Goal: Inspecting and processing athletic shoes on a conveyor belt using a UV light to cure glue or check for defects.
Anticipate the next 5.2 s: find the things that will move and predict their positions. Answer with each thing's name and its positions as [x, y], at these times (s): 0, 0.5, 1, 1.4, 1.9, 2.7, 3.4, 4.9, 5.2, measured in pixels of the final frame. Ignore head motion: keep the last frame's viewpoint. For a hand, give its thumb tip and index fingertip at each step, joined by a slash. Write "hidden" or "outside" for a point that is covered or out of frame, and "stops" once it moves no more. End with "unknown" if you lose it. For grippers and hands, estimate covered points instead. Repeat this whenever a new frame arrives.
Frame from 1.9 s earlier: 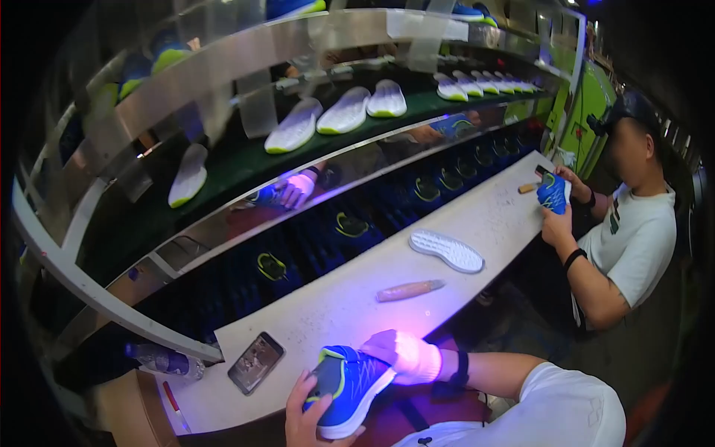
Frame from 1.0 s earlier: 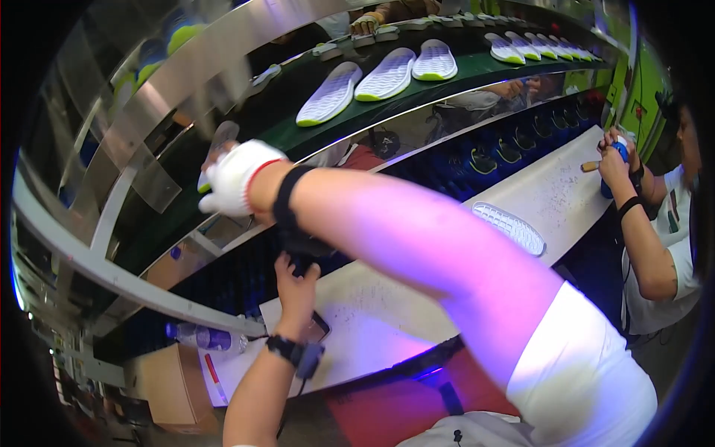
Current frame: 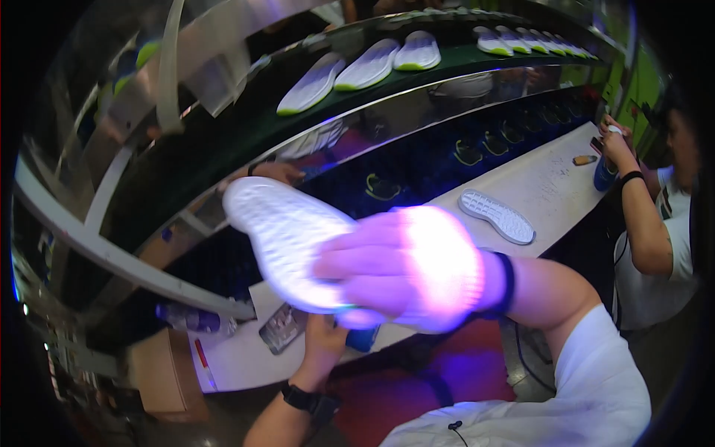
blue laced shoe upper: [361, 335] [407, 271] [376, 320] [378, 335] [382, 343] [353, 352] [335, 361] [397, 326] [429, 305]
white sole with lime trim: [290, 242] [471, 299] [410, 351] [404, 369] [401, 384] [359, 394] [354, 387] [423, 361] [451, 323]
left hand: [353, 310]/[347, 293] [413, 286]/[394, 269] [395, 355]/[379, 353] [408, 388]/[378, 375] [404, 401]/[379, 370] [375, 410]/[345, 381] [354, 405]/[313, 366] [432, 372]/[407, 361] [434, 341]/[421, 331]
right hand: [343, 298]/[348, 276] [519, 309]/[504, 283] [423, 356]/[431, 332] [408, 383]/[427, 353] [405, 399]/[422, 378] [383, 380]/[385, 372] [366, 377]/[367, 370] [427, 392]/[429, 350] [479, 315]/[470, 299]

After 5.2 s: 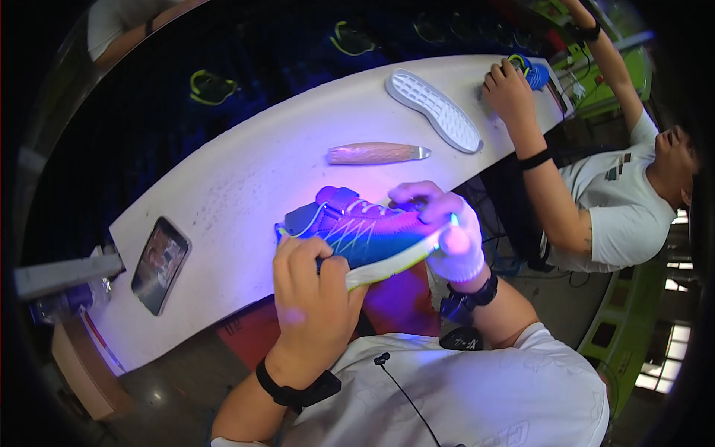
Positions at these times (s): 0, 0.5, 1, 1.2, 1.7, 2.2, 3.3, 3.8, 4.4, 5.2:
blue laced shoe upper: [355, 234] [358, 227] [232, 257] [240, 265] [234, 247] [398, 321] [269, 279] [268, 283] [259, 279] [280, 286]
white sole with lime trim: [391, 263] [386, 252] [293, 237] [273, 202] hidden hidden [306, 301] [304, 304] [296, 303] [315, 310]
left hand: [358, 277]/[341, 268] [351, 276]/[345, 249] [285, 299]/[233, 200] [288, 301]/[236, 217] [292, 266]/[222, 222] [387, 310]/[356, 275] [266, 326]/[234, 289] [256, 325]/[228, 288] [267, 324]/[224, 284] [274, 311]/[249, 301]
right hand: [437, 254]/[418, 227] [402, 260]/[400, 218] [304, 292]/[259, 176] [250, 239]/[236, 211] [223, 195]/[223, 195] [409, 314]/[366, 264] [315, 310]/[302, 233] [314, 313]/[283, 240] [315, 306]/[289, 235] [326, 310]/[294, 247]

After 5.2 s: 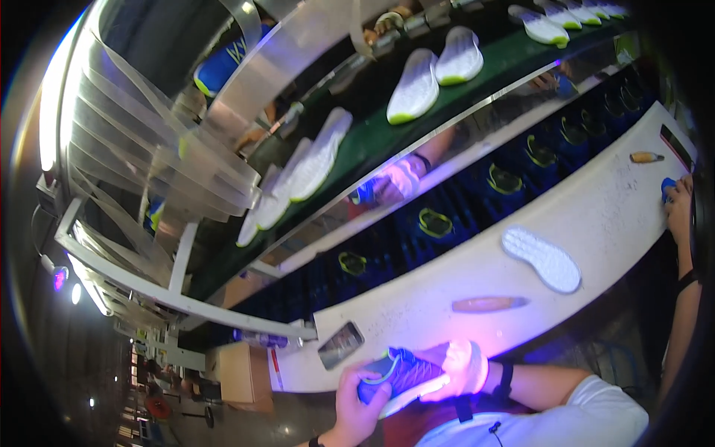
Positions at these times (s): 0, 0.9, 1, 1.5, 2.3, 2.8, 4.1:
blue laced shoe upper: [399, 375] [401, 374] [402, 375] [303, 185] hidden hidden hidden
white sole with lime trim: [413, 394] [415, 391] [415, 391] [327, 242] hidden hidden hidden
blue laced shoe upper: [353, 266] [353, 266] [353, 266] [353, 266] [353, 266] [353, 266] [411, 309]
white sole with lime trim: [257, 208] [257, 208] [257, 208] [257, 208] [261, 203] [279, 183] [475, 339]
left hand: [387, 386]/[377, 377] [388, 384]/[386, 375] [387, 384]/[386, 376] [351, 406]/[335, 382] [338, 425]/[328, 415] [330, 332]/[319, 315] [433, 313]/[418, 302]
right hand: [422, 398]/[418, 357] [432, 391]/[417, 357] [432, 390]/[418, 358] [378, 212]/[347, 180] [234, 253]/[238, 240] [268, 212]/[275, 198] [479, 341]/[488, 325]

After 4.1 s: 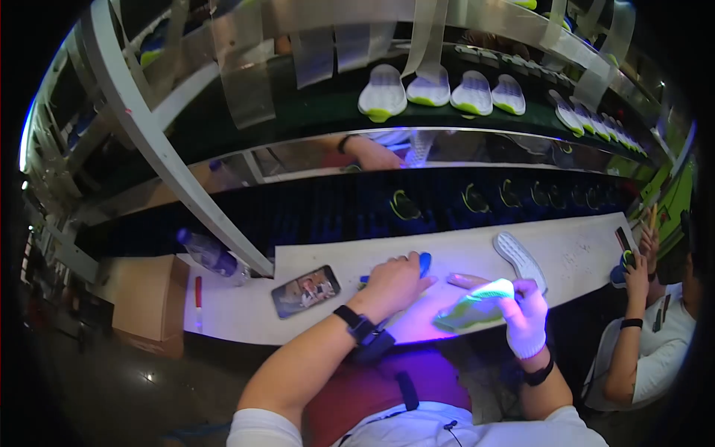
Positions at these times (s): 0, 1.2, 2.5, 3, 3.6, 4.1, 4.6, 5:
blue laced shoe upper: [411, 268] [406, 324] [365, 329] [355, 340] [416, 319] [463, 303] [444, 294] [412, 305]
white sole with lime trim: [475, 307] [419, 366] [355, 376] [356, 385] [447, 373] [479, 337] [447, 330] [457, 298]
left hand: [429, 279]/[411, 266] [407, 379]/[385, 368] [352, 391]/[339, 359] [348, 388]/[329, 339] [419, 378]/[415, 357] [456, 346]/[456, 328] [413, 343]/[413, 301] [431, 340]/[413, 287]
right hand: [500, 299]/[507, 288] [416, 373]/[440, 351] [375, 364]/[385, 351] [378, 365]/[386, 355] [434, 386]/[439, 341] [483, 342]/[483, 317] [479, 311]/[474, 291] [451, 317]/[422, 267]

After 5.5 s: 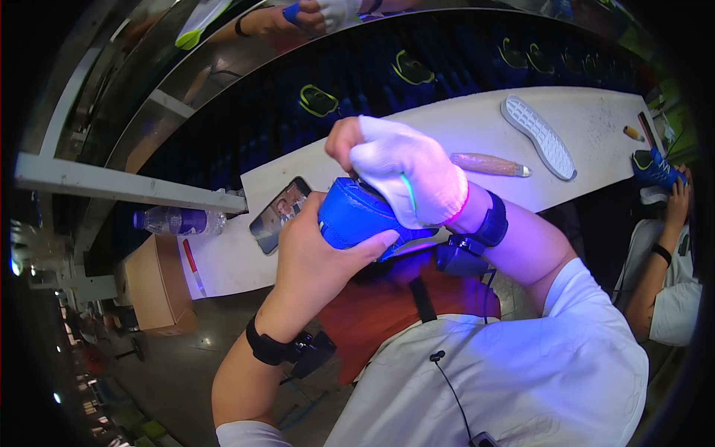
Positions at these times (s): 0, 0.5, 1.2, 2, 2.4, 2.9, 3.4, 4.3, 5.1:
blue laced shoe upper: [357, 216] [459, 221] [377, 262] [370, 277] [362, 282] [371, 255] [391, 268] hidden hidden
white sole with lime trim: [407, 196] [467, 186] [396, 295] [394, 313] [384, 311] [384, 302] [419, 284] hidden hidden
wooden-handled scraper tool: [492, 165] [492, 165] [492, 165] [432, 201] [421, 179] [446, 186] [490, 144] [496, 155] [496, 155]
left hand: [393, 237]/[350, 208] [469, 253]/[424, 208] [394, 322]/[357, 260] [401, 313]/[380, 259] [403, 299]/[377, 249] [392, 302]/[371, 249] [399, 319]/[382, 280] [333, 306]/[301, 273] [314, 312]/[303, 297]
right hand: [359, 156]/[354, 171] [485, 193]/[449, 190] [426, 253]/[420, 205] [423, 162]/[405, 179] [421, 185]/[403, 198] [458, 146]/[448, 178] [483, 136]/[489, 135] unknown

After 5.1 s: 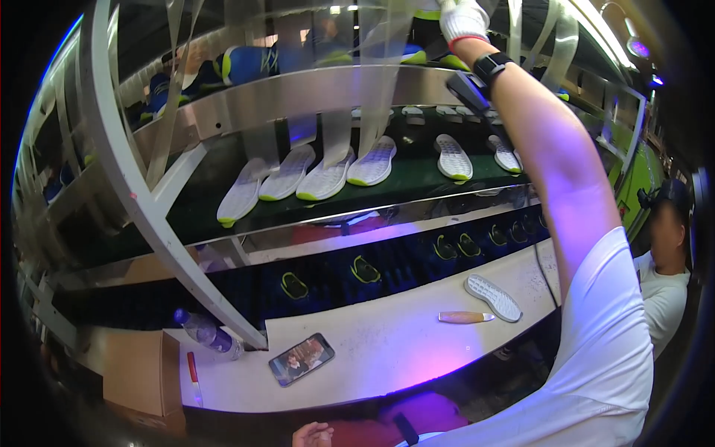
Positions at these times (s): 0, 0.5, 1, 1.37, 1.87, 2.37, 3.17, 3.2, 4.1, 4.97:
blue laced shoe upper: [294, 287] [294, 287] [294, 287] [294, 287] [269, 280] [387, 350] [402, 366] [403, 365] [394, 391] [360, 404]
white sole with lime trim: [241, 193] [237, 197] hidden hidden hidden [367, 202] [462, 365] [458, 375] [413, 424] [363, 441]
left hand: [325, 432]/[315, 420] [332, 443]/[321, 435] [304, 436]/[300, 430] [294, 320]/[283, 307] [291, 277]/[286, 277] [375, 349]/[379, 353] [419, 376]/[406, 360] [420, 379]/[406, 366] [414, 427]/[386, 422] [391, 437]/[366, 414]
right hand: outside [237, 206]/[237, 179] [259, 193]/[271, 178] [357, 186]/[355, 169] [356, 185]/[372, 184] [398, 232]/[389, 211] [473, 371]/[474, 352] [468, 384]/[471, 359] [413, 426]/[429, 401] [391, 422]/[393, 406]

